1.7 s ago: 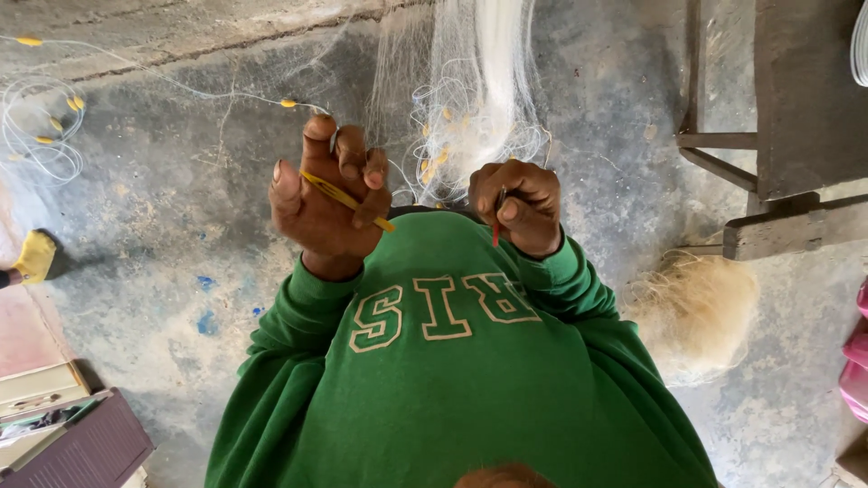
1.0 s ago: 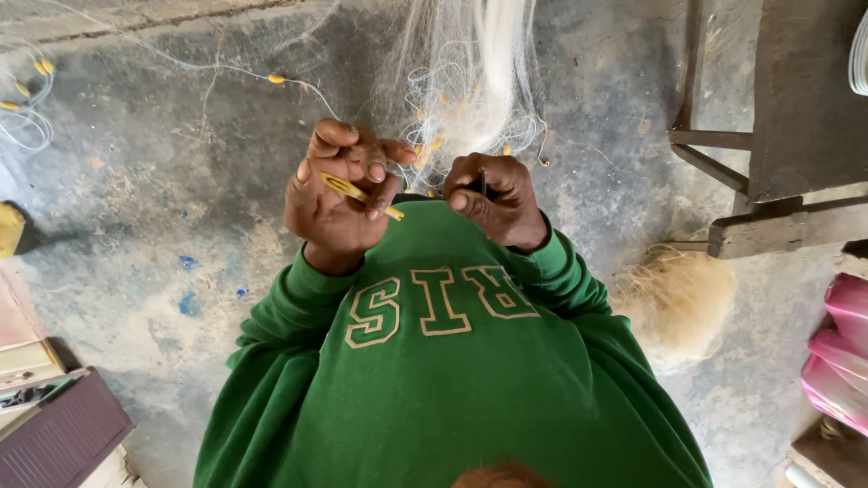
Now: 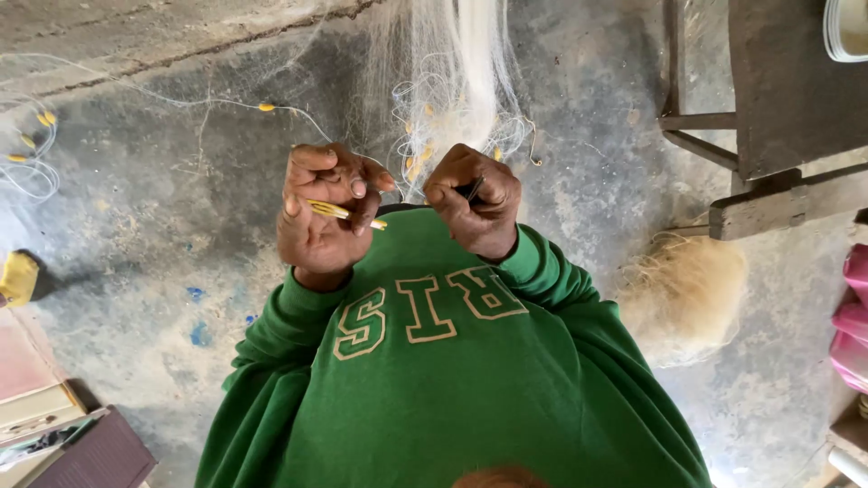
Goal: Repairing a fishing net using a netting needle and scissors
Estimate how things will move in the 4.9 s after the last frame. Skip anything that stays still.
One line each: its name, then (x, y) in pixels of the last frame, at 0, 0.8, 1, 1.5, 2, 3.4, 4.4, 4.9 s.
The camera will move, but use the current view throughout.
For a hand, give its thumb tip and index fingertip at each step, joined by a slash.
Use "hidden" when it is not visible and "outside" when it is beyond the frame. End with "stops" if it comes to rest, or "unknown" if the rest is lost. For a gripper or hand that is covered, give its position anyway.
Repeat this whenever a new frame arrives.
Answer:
yellow netting needle: (342, 213) (321, 211) (327, 210) (315, 224) (313, 213) (308, 210) (272, 194) (241, 199)
red-handled scissors: (473, 191) (457, 188) (452, 188) (439, 186) (425, 189) (449, 253) (457, 261) (504, 171)
white fishing net: (454, 89) (470, 106) (471, 103) (481, 78) (466, 72) (448, 89) (479, 81) (469, 97)
left hand: (284, 199)/(329, 162) (280, 201)/(274, 143) (314, 187)/(278, 146) (297, 220)/(278, 187) (298, 198)/(280, 161) (231, 193)/(273, 139) (187, 173)/(217, 123) (158, 147)/(183, 127)
right hand: (431, 187)/(433, 198) (396, 240)/(381, 253) (388, 250)/(377, 263) (384, 198)/(372, 146) (383, 183)/(377, 190) (440, 241)/(412, 248) (441, 297)/(426, 287) (491, 190)/(482, 153)

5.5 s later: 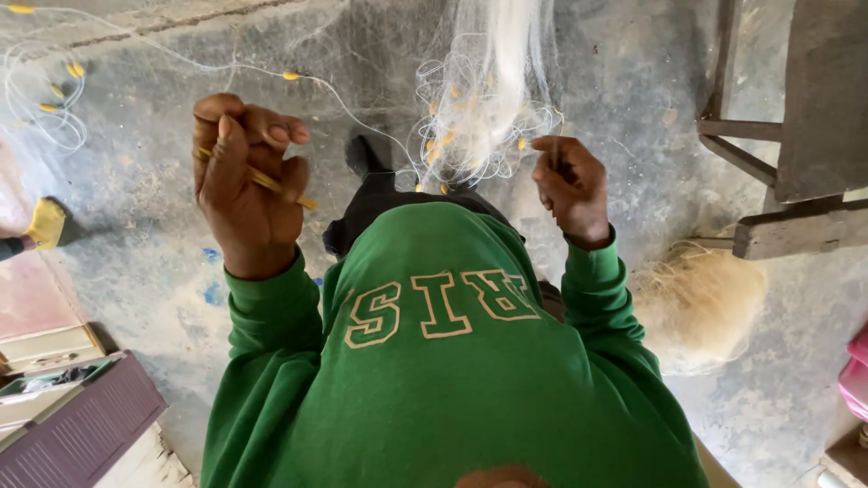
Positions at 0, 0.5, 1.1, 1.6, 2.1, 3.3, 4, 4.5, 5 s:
yellow netting needle: (263, 179) (270, 191) (275, 196) (271, 215) (246, 215) (321, 232) (310, 217) (301, 207) (351, 208)
red-handled scissors: (556, 157) (562, 186) (528, 188) (559, 119) (535, 147) (534, 146) (442, 196) (467, 177) (414, 198)
white fishing net: (488, 89) (495, 91) (526, 112) (520, 106) (488, 125) (493, 131) (474, 136) (514, 127) (491, 123)
left hand: (224, 123)/(232, 110) (222, 140)/(232, 122) (231, 149)/(244, 137) (237, 176)/(252, 150) (230, 175)/(248, 166) (374, 225)/(350, 234) (434, 214)/(423, 215) (326, 193)/(333, 196) (391, 200)/(400, 170)
right hand: (535, 173)/(535, 146) (538, 180)/(560, 152) (549, 158)/(542, 156) (630, 93)/(624, 97) (593, 113)/(586, 110) (625, 124)/(618, 119) (453, 174)/(474, 111) (483, 177)/(484, 163) (425, 197)/(401, 186)

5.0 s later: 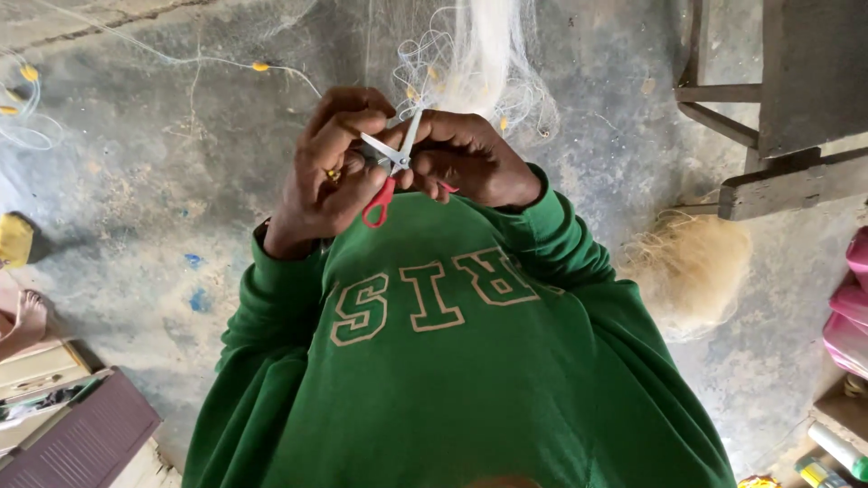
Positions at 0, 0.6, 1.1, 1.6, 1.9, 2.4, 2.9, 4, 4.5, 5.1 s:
yellow netting needle: (334, 174) (376, 221) (294, 244) (284, 268) (260, 279) (275, 259) (300, 268) (331, 250) (322, 240) (237, 277)
red-handled scissors: (400, 161) (483, 167) (462, 193) (370, 198) (348, 183) (329, 167) (343, 171) (303, 174) (507, 239) (338, 205)
white fishing net: (477, 60) (584, 109) (566, 165) (503, 171) (503, 171) (503, 171) (503, 171) (503, 171) (503, 171) (453, 218)
left hand: (376, 163)/(383, 129) (442, 200)/(397, 221) (360, 214)/(330, 232) (346, 232)/(302, 265) (305, 250)/(283, 254) (316, 233)/(323, 229) (335, 237)/(331, 229) (310, 230)/(354, 198) (376, 210)/(354, 220) (251, 339)/(254, 259)
right hand: (412, 161)/(384, 151) (499, 171)/(467, 176) (456, 203)/(439, 207) (365, 189)/(339, 195) (381, 172)/(376, 180) (434, 217)/(343, 198) (410, 242)/(378, 227) (395, 241)/(383, 202) (522, 178)/(550, 211) (312, 236)/(298, 223)

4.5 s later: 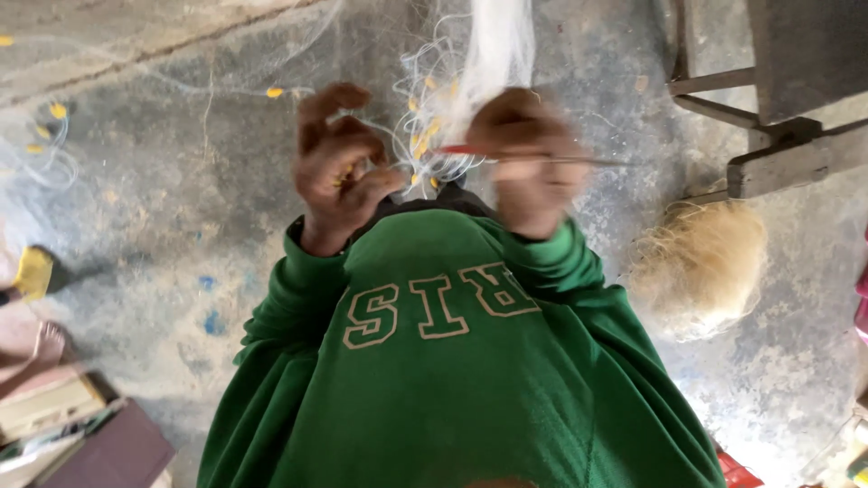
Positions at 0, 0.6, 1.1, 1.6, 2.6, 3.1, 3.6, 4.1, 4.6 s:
yellow netting needle: (340, 178) (262, 197) (271, 175) (255, 141) (230, 154) (267, 205) (287, 189) (311, 191) (317, 184)
red-handled scissors: (522, 155) (356, 130) (410, 129) (356, 249) (487, 156) (448, 160) (458, 146) (352, 147) (341, 135)
white fishing net: (488, 62) (477, 50) (513, 7) (507, 6) (466, 81) (458, 40) (458, 29) (480, 29) (486, 17)
left hand: (391, 147)/(371, 157) (277, 261)/(278, 180) (283, 178)/(268, 163) (305, 119)/(259, 110) (136, 168)/(178, 91) (223, 236)/(164, 169) (272, 288)/(258, 173) (288, 164)/(267, 139) (294, 157)/(267, 127)
right hand: (533, 87)/(563, 120) (333, 155)/(318, 154) (370, 161)/(393, 160) (338, 227)/(349, 243) (462, 180)/(458, 176) (428, 180)/(425, 181) (436, 177)/(428, 136) (364, 157)/(348, 141) (359, 144)/(350, 139)

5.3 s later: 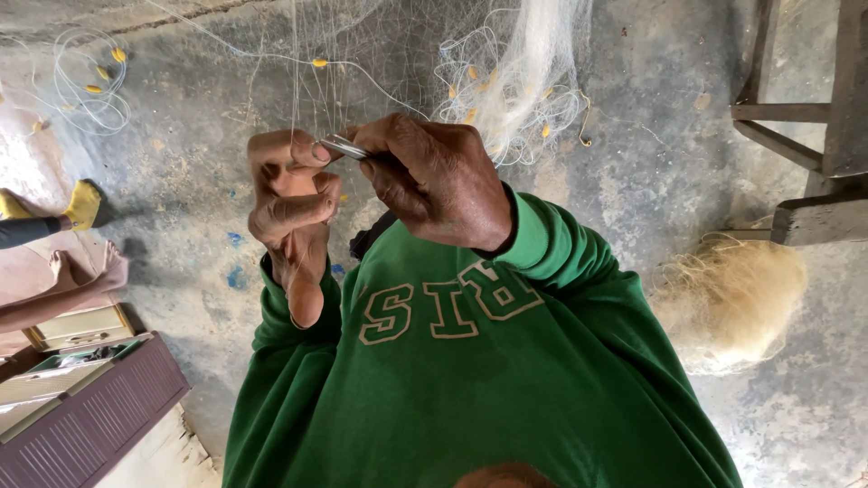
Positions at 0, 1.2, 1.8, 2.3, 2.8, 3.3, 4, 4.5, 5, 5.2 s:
yellow netting needle: (340, 198) hidden hidden hidden (306, 206) (363, 213) (350, 227) (438, 230) (496, 160) (505, 131)
red-handled scissors: (355, 150) (359, 152) (353, 147) (346, 149) (381, 177) (483, 176) (463, 193) (546, 175) (629, 158) (630, 139)
white fishing net: (518, 73) (520, 79) (523, 66) (517, 70) (514, 73) (569, 74) (619, 47) (659, 37) (622, 15) outside
left hand: (330, 172)/(304, 135) (224, 297)/(354, 213) (217, 282)/(349, 204) (211, 285)/(332, 209) (192, 299)/(306, 224) (294, 256)/(355, 204) (272, 252)/(324, 211) (391, 251)/(429, 214) (470, 148)/(483, 139) (472, 100)/(480, 110)
right hand: (367, 157)/(358, 147) (368, 162)/(368, 156) (367, 156)/(361, 147) (356, 155)/(348, 153) (381, 173)/(372, 163) (442, 184)/(459, 188) (440, 172)/(433, 172) (498, 141)/(491, 108) (586, 135)/(591, 133) (583, 112)/(597, 113)

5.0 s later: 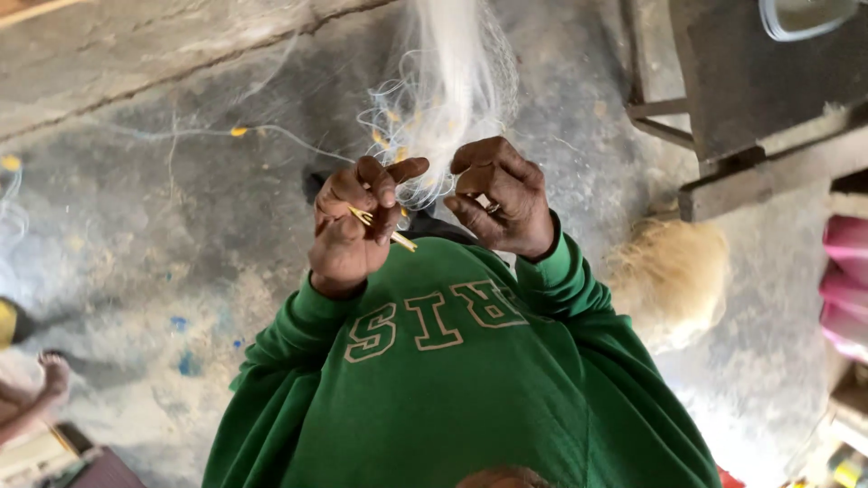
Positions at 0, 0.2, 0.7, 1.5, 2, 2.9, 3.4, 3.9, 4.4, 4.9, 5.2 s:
yellow netting needle: (380, 228) (379, 203) (366, 155) (425, 160) (418, 164) (398, 250) (393, 229) (397, 246) (287, 221) (361, 202) (384, 209)
red-handled scissors: (490, 207) (488, 190) hidden hidden hidden hidden (492, 185) (460, 191) (467, 182) (437, 178) hidden
white fishing net: (450, 92) (446, 77) (427, 76) (410, 125) (409, 126) (468, 94) (452, 98) (485, 91) (444, 111) (448, 100) (452, 92)
left hand: (351, 224)/(364, 211) (339, 184)/(353, 188) (448, 115)/(437, 132) (457, 132)/(454, 122) (452, 137)/(449, 125) (360, 218)/(356, 187) (372, 181)/(359, 177) (358, 224)/(353, 208) (309, 200)/(296, 204) (344, 156)/(337, 159) (342, 161)/(343, 152)
right hand: (447, 195)/(453, 191) (443, 175)/(456, 172) (430, 226)/(433, 226) (369, 307)/(361, 293) (368, 310)/(360, 298) (407, 169)/(395, 145) (475, 157)/(464, 141) (438, 165)/(453, 172) (427, 166)/(430, 154) (441, 161)/(423, 143) (425, 178)/(395, 163)

